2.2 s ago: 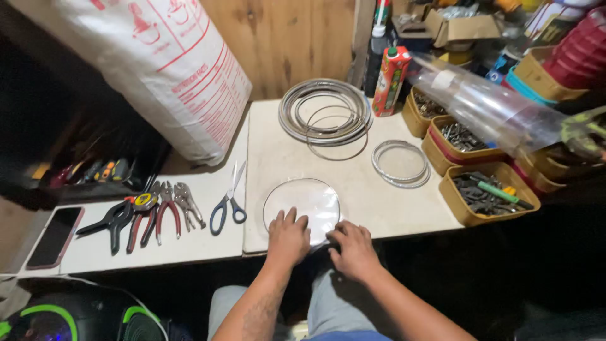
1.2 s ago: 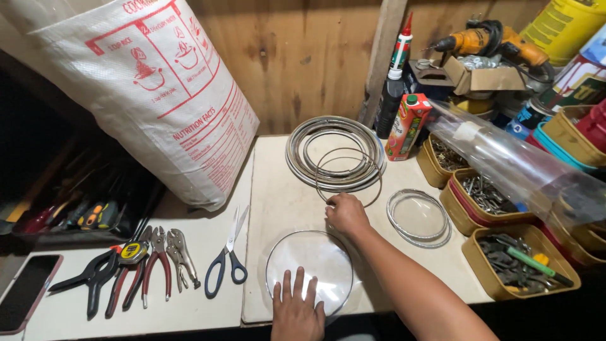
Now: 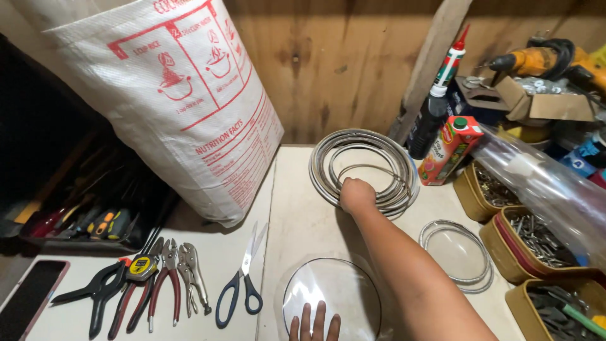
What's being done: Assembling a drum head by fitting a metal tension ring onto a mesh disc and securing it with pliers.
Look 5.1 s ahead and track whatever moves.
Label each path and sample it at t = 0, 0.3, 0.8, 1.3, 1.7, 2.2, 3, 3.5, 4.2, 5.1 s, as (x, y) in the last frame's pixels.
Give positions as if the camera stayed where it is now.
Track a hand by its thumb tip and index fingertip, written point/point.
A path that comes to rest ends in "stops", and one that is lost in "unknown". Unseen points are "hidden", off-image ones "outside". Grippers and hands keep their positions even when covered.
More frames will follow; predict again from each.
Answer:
thin copper wire ring: (373, 191) (375, 190) (379, 169) (399, 170) (379, 258) (358, 307) (399, 278) (409, 281) (414, 280) (430, 297)
thick silver split hoop: (363, 170) (365, 171) (363, 145) (378, 148) (346, 250) (336, 288) stops
left hand: (339, 333)/(336, 315) (341, 332)/(337, 317) (334, 325)/(335, 319) outside/(338, 313) outside/(338, 316) outside/(336, 317) outside/(329, 326) stops
right hand: (350, 193)/(350, 188) (355, 190)/(352, 190) (385, 143)/(384, 143) (400, 143)/(395, 143) (378, 226)/(372, 231) outside/(335, 326) (417, 320)/(414, 309) (439, 315)/(435, 304) (433, 317)/(430, 304) (416, 335)/(409, 321)

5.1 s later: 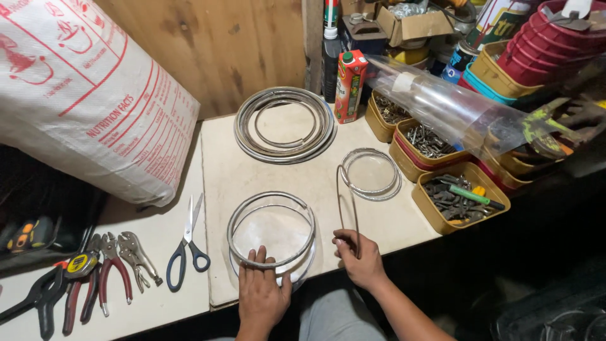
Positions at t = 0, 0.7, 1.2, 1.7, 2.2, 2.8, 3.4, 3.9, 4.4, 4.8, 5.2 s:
thin copper wire ring: (348, 210) (351, 209) (350, 206) (289, 152) (237, 165) (240, 160) stops
pale silver metal hoop: (285, 123) (285, 123) (285, 123) (285, 123) (285, 123) (285, 123) (292, 127) (279, 120) (308, 196) (313, 202) (314, 205)
left hand: (287, 274)/(272, 259) (287, 273)/(272, 258) (287, 274)/(271, 258) (288, 272)/(272, 256) (288, 273)/(271, 260) (277, 263)/(274, 265) (294, 273)/(276, 264) (294, 275)/(276, 260) (288, 271)/(271, 256) stops
right hand: (340, 242)/(335, 234) (344, 239)/(340, 233) (342, 237)/(339, 232) (308, 137)/(303, 144) (260, 140)/(256, 144) (292, 148)/(288, 146) (282, 146)/(290, 141) (297, 91)/(298, 102) (327, 197)/(334, 199) (318, 227)/(319, 223) (296, 231)/(297, 219)

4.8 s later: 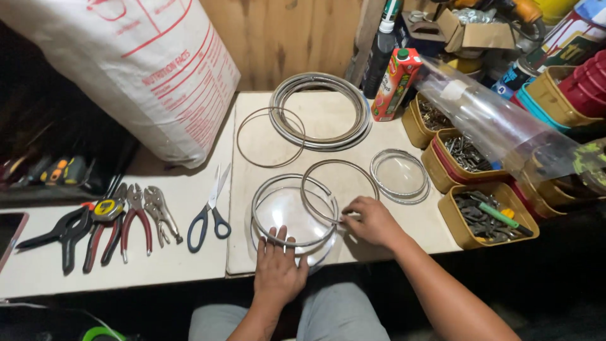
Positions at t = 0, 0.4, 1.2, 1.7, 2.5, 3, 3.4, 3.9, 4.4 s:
thick silver split hoop: (294, 209) (294, 209) (294, 209) (294, 209) (318, 196) (317, 195) (317, 195) (316, 196) (339, 198)
pale silver metal hoop: (340, 192) (340, 195) (341, 194) (346, 170) (314, 210) (313, 211) (313, 211) (315, 208) (319, 221)
right hand: (342, 218)/(343, 214) (319, 217)/(321, 206) (357, 216)/(352, 230) (359, 205)/(363, 203) (329, 241)/(326, 228) (355, 220)/(352, 213) (344, 208)/(344, 199) (343, 189)/(349, 184) (322, 227)/(319, 215)

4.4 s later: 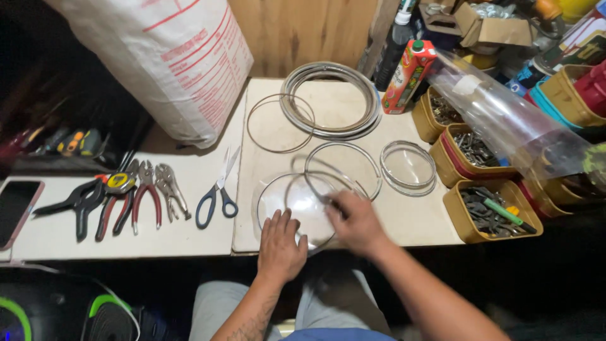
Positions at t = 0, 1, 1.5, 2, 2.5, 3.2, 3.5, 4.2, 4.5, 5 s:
pale silver metal hoop: (325, 204) (323, 207) (325, 206) (326, 200) (326, 205) (327, 206) (329, 203) (328, 203) (326, 205) (313, 188)
dark split wire ring: hidden (323, 207) (325, 206) (326, 200) (326, 205) (327, 206) (329, 203) (328, 206) (333, 208) (355, 216)
left hand: (305, 238)/(297, 225) (289, 219)/(289, 217) (293, 225)/(291, 220) (295, 219)/(284, 207) (297, 227)/(289, 215) (299, 237)/(288, 210) (298, 236)/(285, 206) (300, 239)/(286, 205) (296, 235)/(284, 205) (287, 226)/(271, 201)
right hand: (328, 209)/(325, 198) (367, 220)/(371, 216) (363, 218)/(367, 212) (369, 210)/(372, 205) (362, 214)/(371, 210) (367, 215)/(372, 207) (369, 209)/(372, 208) (370, 205)/(371, 203) (375, 204)/(372, 204) (398, 210)/(394, 207)

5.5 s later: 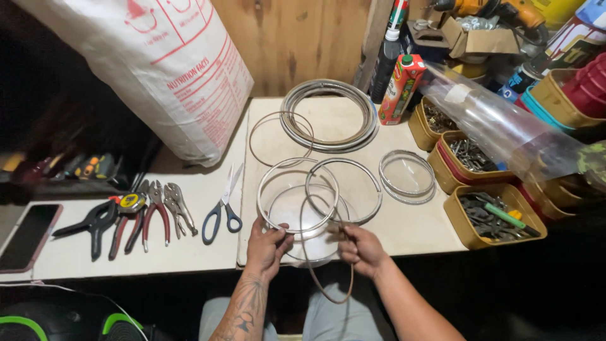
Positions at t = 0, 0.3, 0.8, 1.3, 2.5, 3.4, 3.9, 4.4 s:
pale silver metal hoop: (297, 195) (283, 168) (278, 145) stops
dark split wire ring: (328, 248) (332, 246) (316, 250) (303, 249) (292, 257) (299, 261) (311, 264) (311, 267)
left hand: (283, 231)/(265, 216) (275, 206)/(254, 193) (259, 211)/(270, 213) (253, 237)/(261, 233) (243, 244)/(252, 252) (245, 249)/(258, 259) (270, 246)/(273, 244) (271, 248)/(274, 247)
right hand: (342, 226)/(346, 229) (341, 229)/(343, 231) (340, 229)/(333, 230) (340, 229)/(328, 225) (324, 217)/(321, 224) (329, 212)/(325, 215) (332, 231)/(332, 232) (330, 232)/(330, 233)

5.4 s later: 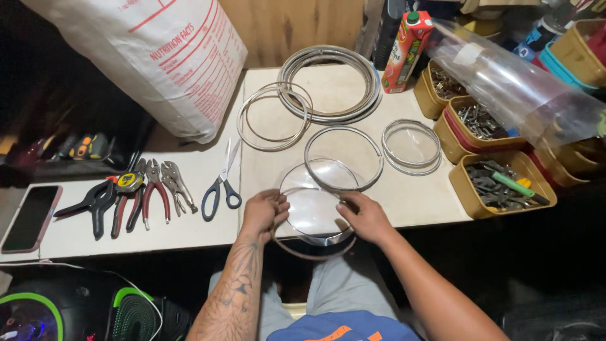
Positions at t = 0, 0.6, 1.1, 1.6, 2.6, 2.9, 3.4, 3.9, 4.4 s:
clear plastic drum head disc: (319, 198) (320, 197) (320, 199) (320, 201) (311, 191) stops
dark split wire ring: (315, 223) (316, 207) (319, 213) (319, 202) (311, 191) stops
left hand: (278, 206)/(278, 192) (280, 194)/(276, 187) (285, 201)/(280, 194) (285, 206)/(283, 203) (288, 237)/(292, 230) (274, 231)/(273, 213) (286, 229)/(280, 214) (287, 232)/(284, 221) (298, 233)/(295, 224)
right hand: (338, 206)/(339, 197) (334, 243)/(337, 206) (342, 251)/(355, 223) (337, 234)/(351, 212) (352, 232)/(337, 213) (341, 239)/(330, 218) (341, 247)/(330, 223) (338, 244)/(332, 218) (336, 242)/(335, 229)

